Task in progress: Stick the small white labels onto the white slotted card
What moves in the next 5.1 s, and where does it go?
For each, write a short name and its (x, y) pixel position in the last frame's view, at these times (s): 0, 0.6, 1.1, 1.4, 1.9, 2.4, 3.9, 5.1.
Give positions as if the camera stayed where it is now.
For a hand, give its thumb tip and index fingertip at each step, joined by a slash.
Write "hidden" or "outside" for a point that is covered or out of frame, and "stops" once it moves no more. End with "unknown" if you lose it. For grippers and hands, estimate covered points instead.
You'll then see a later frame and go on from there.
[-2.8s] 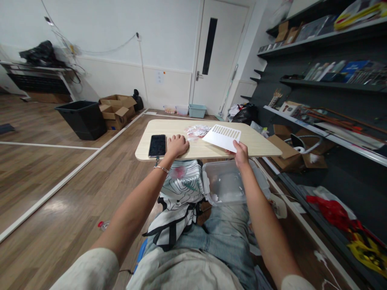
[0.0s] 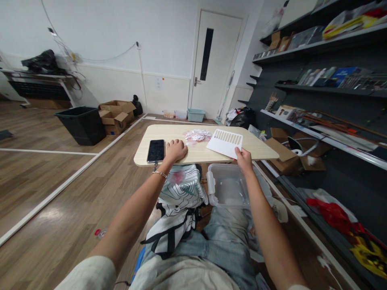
white slotted card: (226, 143) (221, 145) (224, 144) (229, 146) (217, 148) (209, 148) (208, 145) (208, 150)
right hand: (233, 146)/(233, 152) (228, 149)/(230, 157) (232, 147)/(232, 154) (235, 149)/(236, 156) (226, 150)/(231, 159) (219, 150)/(222, 159) (220, 147)/(221, 155) (219, 152)/(224, 160)

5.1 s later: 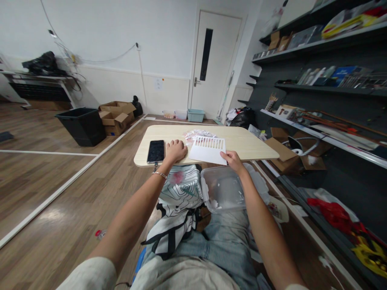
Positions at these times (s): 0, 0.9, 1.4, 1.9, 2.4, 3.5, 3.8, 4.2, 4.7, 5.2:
white slotted card: (208, 150) (205, 148) (204, 150) (206, 148) (208, 148) (233, 142) (234, 143) (237, 140) (234, 136) (232, 139)
right hand: (219, 152)/(224, 160) (216, 150)/(218, 157) (215, 152)/(219, 159) (217, 150)/(219, 156) (220, 148)/(220, 155) (241, 145)/(239, 152) (243, 146)/(240, 153) (243, 144)/(238, 152) (239, 143)/(235, 150) (238, 145)/(236, 155)

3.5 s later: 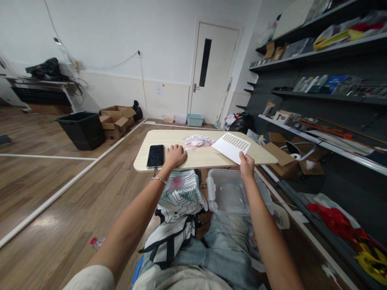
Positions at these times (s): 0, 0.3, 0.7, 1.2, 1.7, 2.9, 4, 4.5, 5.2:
right hand: (239, 150)/(237, 157) (241, 151)/(239, 158) (241, 149)/(237, 156) (237, 148)/(234, 155) (236, 150)/(234, 160) (234, 153)/(235, 163) (230, 155)/(231, 163) stops

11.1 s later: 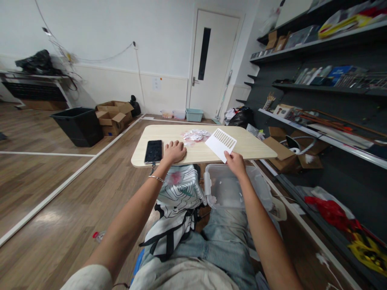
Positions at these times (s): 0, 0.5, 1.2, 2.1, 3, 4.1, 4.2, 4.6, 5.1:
white slotted card: (221, 144) (221, 145) (218, 145) (213, 144) (211, 142) (212, 142) (210, 143) (205, 141) (205, 143)
right hand: (224, 150)/(223, 158) (225, 152)/(224, 158) (219, 154)/(220, 160) (217, 151)/(216, 160) (220, 146)/(220, 154) (220, 147)/(219, 152) (219, 147)/(218, 153) (216, 149)/(214, 154) (216, 150)/(218, 157)

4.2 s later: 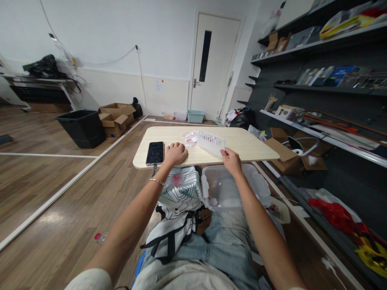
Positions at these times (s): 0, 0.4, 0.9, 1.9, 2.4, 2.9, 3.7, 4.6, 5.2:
white slotted card: (211, 144) (206, 143) (206, 145) (209, 147) (212, 148) (207, 146) (213, 150) (218, 152) (211, 155)
right hand: (220, 149)/(219, 154) (217, 150)/(216, 156) (218, 152)/(219, 158) (219, 153)/(217, 157) (219, 157)/(220, 163) (214, 155)/(214, 160) (221, 153)/(223, 162) (228, 153)/(230, 162) (223, 155)/(225, 164)

